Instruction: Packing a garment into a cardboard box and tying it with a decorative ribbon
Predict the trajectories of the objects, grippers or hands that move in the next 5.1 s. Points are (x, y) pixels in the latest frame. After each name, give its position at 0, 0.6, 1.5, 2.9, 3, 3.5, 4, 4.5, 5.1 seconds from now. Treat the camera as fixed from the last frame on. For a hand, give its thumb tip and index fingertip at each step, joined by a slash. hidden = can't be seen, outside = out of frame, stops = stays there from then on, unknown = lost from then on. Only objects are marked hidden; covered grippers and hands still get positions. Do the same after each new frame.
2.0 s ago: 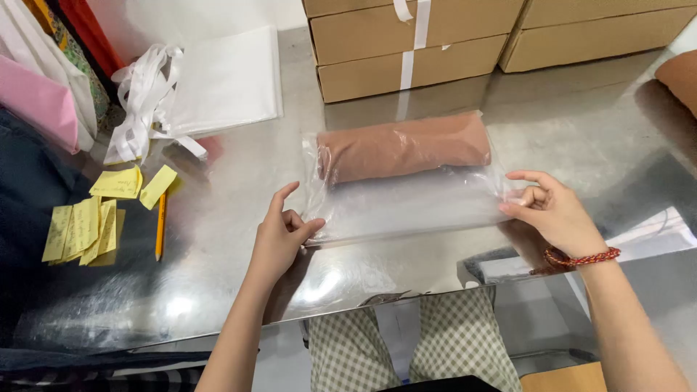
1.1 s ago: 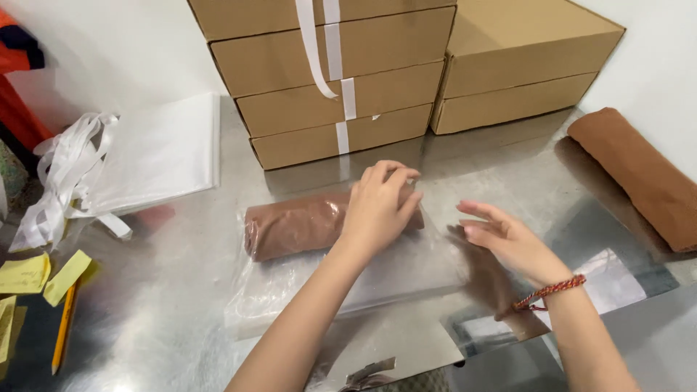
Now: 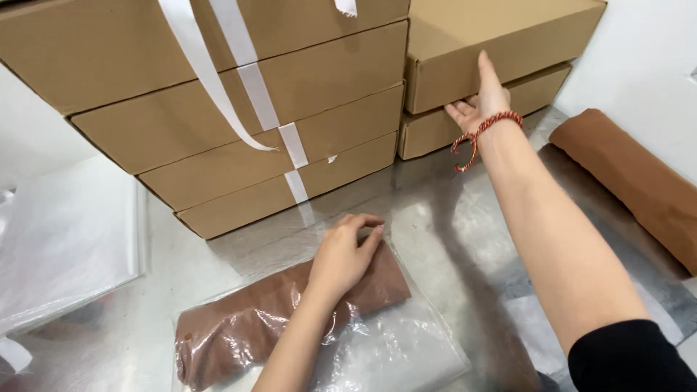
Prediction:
rolled brown garment in clear plastic bag: (300, 327) (300, 333) outside outside outside outside outside outside outside
brown cardboard mailer box: (495, 38) (599, 59) outside outside outside (527, 304) (498, 292) (422, 317) (422, 317)
left hand: (377, 230)/(381, 225) (398, 246)/(368, 232) (348, 390)/(319, 318) (348, 333)/(342, 278) (343, 336)/(329, 276) (343, 372)/(326, 296) outside/(221, 347) outside outside
right hand: (482, 51)/(490, 80) (529, 93)/(586, 108) outside outside (677, 160)/outside (409, 141)/(428, 78) (403, 164)/(413, 103) (215, 387)/(286, 324) (237, 361)/(284, 322)

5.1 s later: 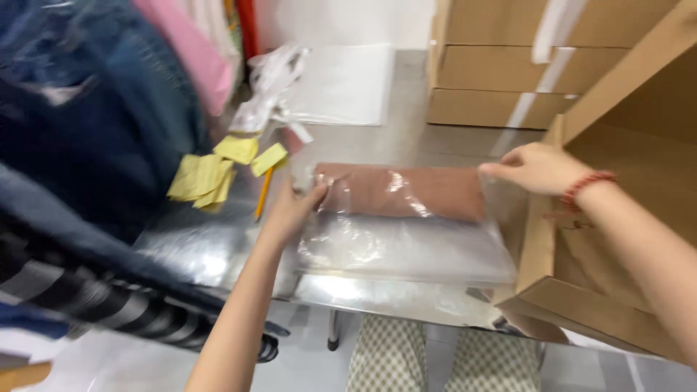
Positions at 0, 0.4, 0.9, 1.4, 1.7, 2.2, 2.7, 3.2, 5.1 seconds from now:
rolled brown garment in clear plastic bag: (401, 212) (390, 216) (390, 216) (390, 216) (390, 216) (396, 219) (390, 210) (446, 132) (683, 274)
brown cardboard mailer box: (626, 201) outside outside outside (616, 209) (616, 209) (616, 209) (616, 209) outside
left hand: (324, 186)/(308, 179) (617, 334)/(668, 280) (560, 299)/(595, 310) (613, 337)/(617, 315) (508, 230)/(514, 222) (307, 184)/(293, 177) (313, 176)/(297, 188) (322, 126)/(320, 142) (598, 103)/(596, 72)
right hand: (480, 167)/(498, 174) (696, 175)/outside outside outside (656, 119)/(685, 80) (451, 193)/(493, 190) (436, 189)/(465, 188) (532, 98)/(548, 88) outside

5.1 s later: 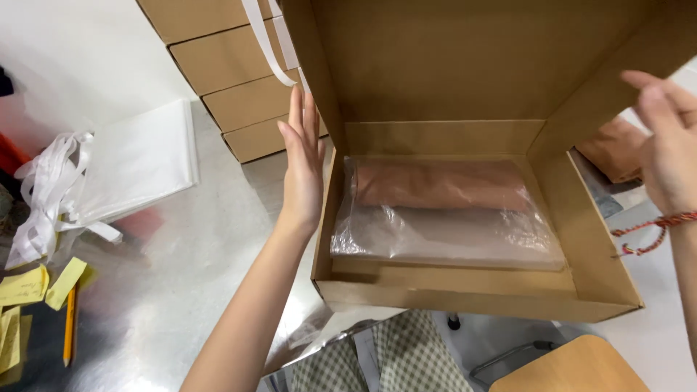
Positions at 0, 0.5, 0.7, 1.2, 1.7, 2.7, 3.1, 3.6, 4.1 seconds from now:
brown cardboard mailer box: (457, 174) (476, 204) (480, 228) (478, 220) (476, 217) (495, 35) (479, 19) (479, 24) (484, 17)
left hand: (280, 125)/(293, 89) (214, 167)/(264, 112) (228, 177)/(284, 145) (345, 244)/(367, 211) (338, 214)/(349, 194) outside outside outside outside/(302, 7)

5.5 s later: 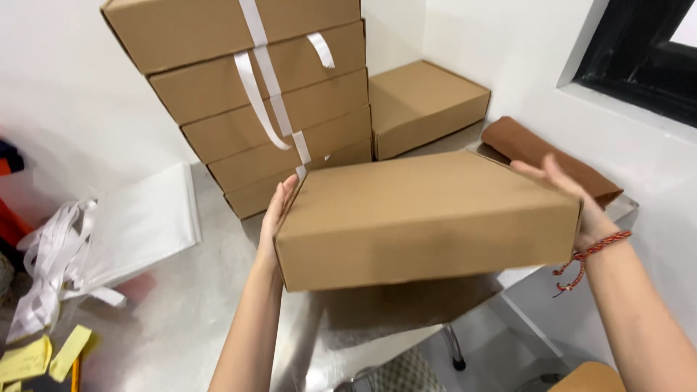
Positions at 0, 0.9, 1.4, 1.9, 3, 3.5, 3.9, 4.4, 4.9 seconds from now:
brown cardboard mailer box: (425, 216) (360, 242) stops
long white ribbon: (52, 261) (52, 261) (52, 261) (76, 261) (228, 253) (238, 208) (232, 198) (279, 197) (303, 195)
left hand: (284, 188)/(297, 175) (253, 273)/(239, 253) (141, 305)/(150, 293) (80, 339)/(85, 328) (152, 274)/(165, 251) (129, 257)/(146, 227) (165, 218)/(175, 190) (257, 211)/(269, 183) (193, 217)/(216, 186)
right hand: (540, 158)/(508, 164) (380, 211)/(386, 185) (122, 301)/(110, 286) (23, 331)/(27, 326) (321, 210)/(331, 209) (306, 193)/(312, 204) unknown

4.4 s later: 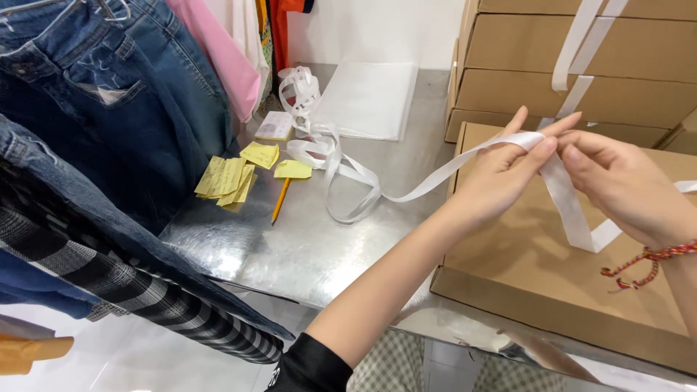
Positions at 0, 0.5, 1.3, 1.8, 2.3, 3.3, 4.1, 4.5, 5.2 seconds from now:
long white ribbon: (512, 142) (530, 155) (531, 142) (576, 153) (551, 207) (565, 222) (577, 212) stops
left hand: (551, 139)/(576, 116) (463, 111)/(494, 93) (419, 113)/(434, 91) (388, 108)/(414, 96) (386, 151)/(383, 166) (388, 179)/(400, 180) (429, 162)/(432, 161) (414, 187)/(415, 185) (428, 171)/(431, 172)
right hand: (570, 146)/(536, 150) (673, 188)/(658, 192) (681, 175)/(674, 180) unknown

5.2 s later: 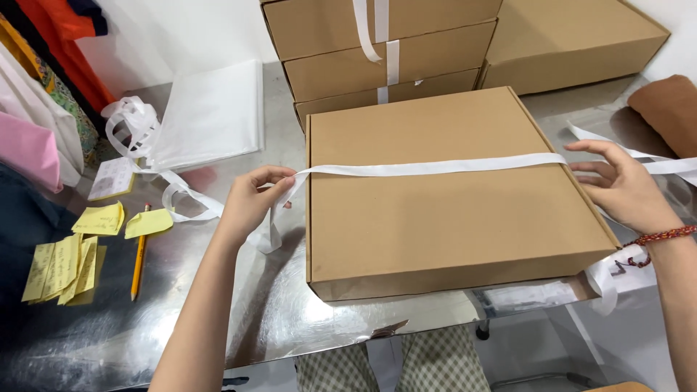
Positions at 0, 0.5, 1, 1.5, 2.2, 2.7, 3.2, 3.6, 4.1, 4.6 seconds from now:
brown cardboard mailer box: (441, 191) (441, 191) (441, 191) (450, 196) (461, 64) (461, 52) (457, 67) stops
long white ribbon: (436, 168) (435, 163) (437, 169) (439, 170) (570, 176) (546, 170) (364, 151) (385, 139) (479, 142) (488, 152)
left hand: (292, 180)/(296, 179) (273, 162)/(265, 180) (304, 190)/(301, 205) (309, 192)/(314, 198) (284, 96)/(288, 100) (286, 100)/(294, 104) (359, 139)/(361, 139) (397, 139)/(401, 135) (513, 125)/(499, 144) (502, 159)/(487, 168)
right hand: (571, 185)/(571, 150) (616, 149)/(604, 166) (570, 182)/(560, 189) (570, 194)/(564, 191) (621, 82)/(628, 71) (607, 89)/(613, 81) (592, 126)/(577, 113) (591, 135)/(581, 138) (472, 159)/(452, 167) (437, 194)/(438, 207)

